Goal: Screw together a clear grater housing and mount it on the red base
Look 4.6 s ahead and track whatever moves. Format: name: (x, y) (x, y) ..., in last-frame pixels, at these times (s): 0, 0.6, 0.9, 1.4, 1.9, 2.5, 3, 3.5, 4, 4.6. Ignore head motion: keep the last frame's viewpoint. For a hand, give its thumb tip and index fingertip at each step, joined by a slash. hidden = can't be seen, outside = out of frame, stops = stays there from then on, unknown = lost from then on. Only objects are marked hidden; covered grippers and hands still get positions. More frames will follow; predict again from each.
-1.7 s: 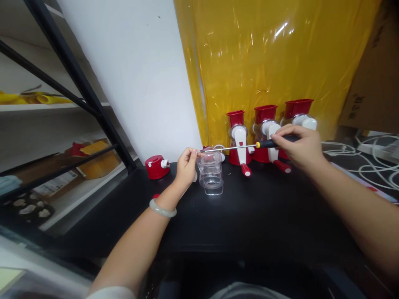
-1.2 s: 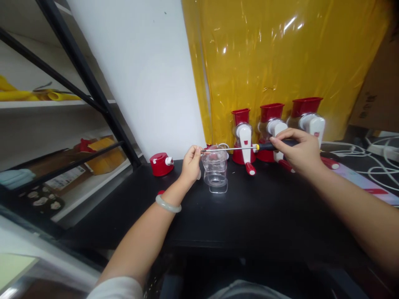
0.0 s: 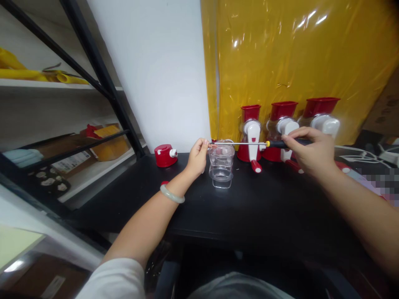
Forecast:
black and yellow screwdriver: (266, 144) (267, 141) (264, 144) (272, 137) (291, 128) (292, 128) (291, 134) (295, 140) (285, 147) (282, 148)
clear plastic grater housing: (221, 165) (221, 165) (221, 165) (221, 165) (222, 159) (221, 157) (223, 155) (218, 167) (216, 172) (217, 174)
left hand: (208, 138)/(208, 148) (211, 138)/(208, 149) (210, 137)/(207, 149) (208, 146)/(208, 142) (232, 170)/(220, 150) (225, 166)/(217, 148) (228, 166)/(217, 147) (220, 172)/(227, 152) (221, 174)/(230, 157) (223, 173)/(231, 157)
right hand: (282, 138)/(287, 140) (280, 139)/(290, 131) (283, 137)/(286, 134) (290, 128)/(294, 133) (310, 119)/(318, 131) (312, 119)/(320, 132) (314, 123)/(324, 131) (319, 124)/(328, 129) (306, 130)/(311, 136) (304, 129)/(308, 137)

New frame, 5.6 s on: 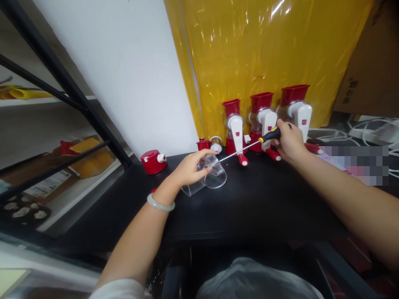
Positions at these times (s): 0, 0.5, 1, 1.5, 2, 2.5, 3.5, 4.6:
left hand: (212, 169)/(218, 155) (211, 164)/(218, 155) (209, 162)/(217, 155) (208, 163)/(217, 154) (208, 163)/(217, 154) (209, 163)/(218, 154) (212, 163)/(216, 155) (206, 173)/(204, 156)
right hand: (274, 119)/(280, 128) (274, 118)/(279, 128) (281, 121)/(276, 126) (292, 112)/(274, 125) (275, 116)/(275, 128) (281, 119)/(273, 124) (288, 122)/(278, 130) (288, 122)/(278, 128)

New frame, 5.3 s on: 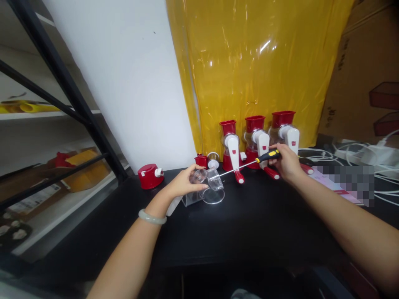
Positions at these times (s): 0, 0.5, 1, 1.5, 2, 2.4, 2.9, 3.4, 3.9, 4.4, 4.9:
right hand: (274, 143)/(272, 149) (275, 144)/(273, 149) (279, 144)/(273, 149) (285, 138)/(272, 149) (277, 143)/(273, 149) (283, 142)/(273, 148) (277, 141)/(273, 148) (279, 142)/(276, 149) (277, 145)/(273, 148) (276, 146)/(270, 149) (274, 148)/(270, 149)

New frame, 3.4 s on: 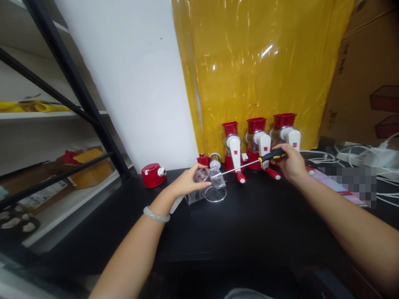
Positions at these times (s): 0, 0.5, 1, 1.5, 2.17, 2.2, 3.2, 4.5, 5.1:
right hand: (280, 143)/(277, 150) (279, 146)/(274, 149) (277, 147)/(272, 150) (276, 149)/(271, 150) (277, 150)/(272, 149) (276, 150)/(272, 148) (275, 143)/(272, 149) (278, 143)/(272, 149) (274, 143)/(273, 148)

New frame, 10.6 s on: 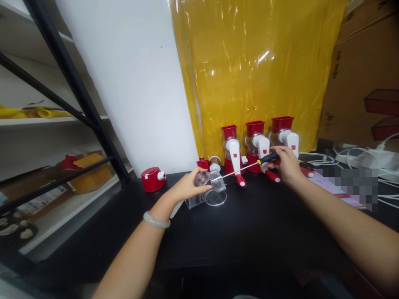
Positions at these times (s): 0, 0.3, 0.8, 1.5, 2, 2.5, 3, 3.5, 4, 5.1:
left hand: (211, 187)/(207, 174) (211, 188)/(207, 174) (211, 188)/(208, 174) (211, 187)/(207, 174) (211, 188)/(207, 174) (211, 188)/(207, 174) (211, 188)/(208, 173) (211, 187)/(205, 170) (212, 186)/(201, 180) (210, 185)/(207, 188)
right hand: (273, 147)/(274, 149) (278, 147)/(273, 151) (273, 146)/(274, 149) (273, 145)/(274, 149) (275, 151)/(273, 149) (278, 149)/(273, 150) (273, 145)/(275, 149) (277, 149)/(275, 149) (286, 145)/(275, 151) (280, 150)/(273, 150)

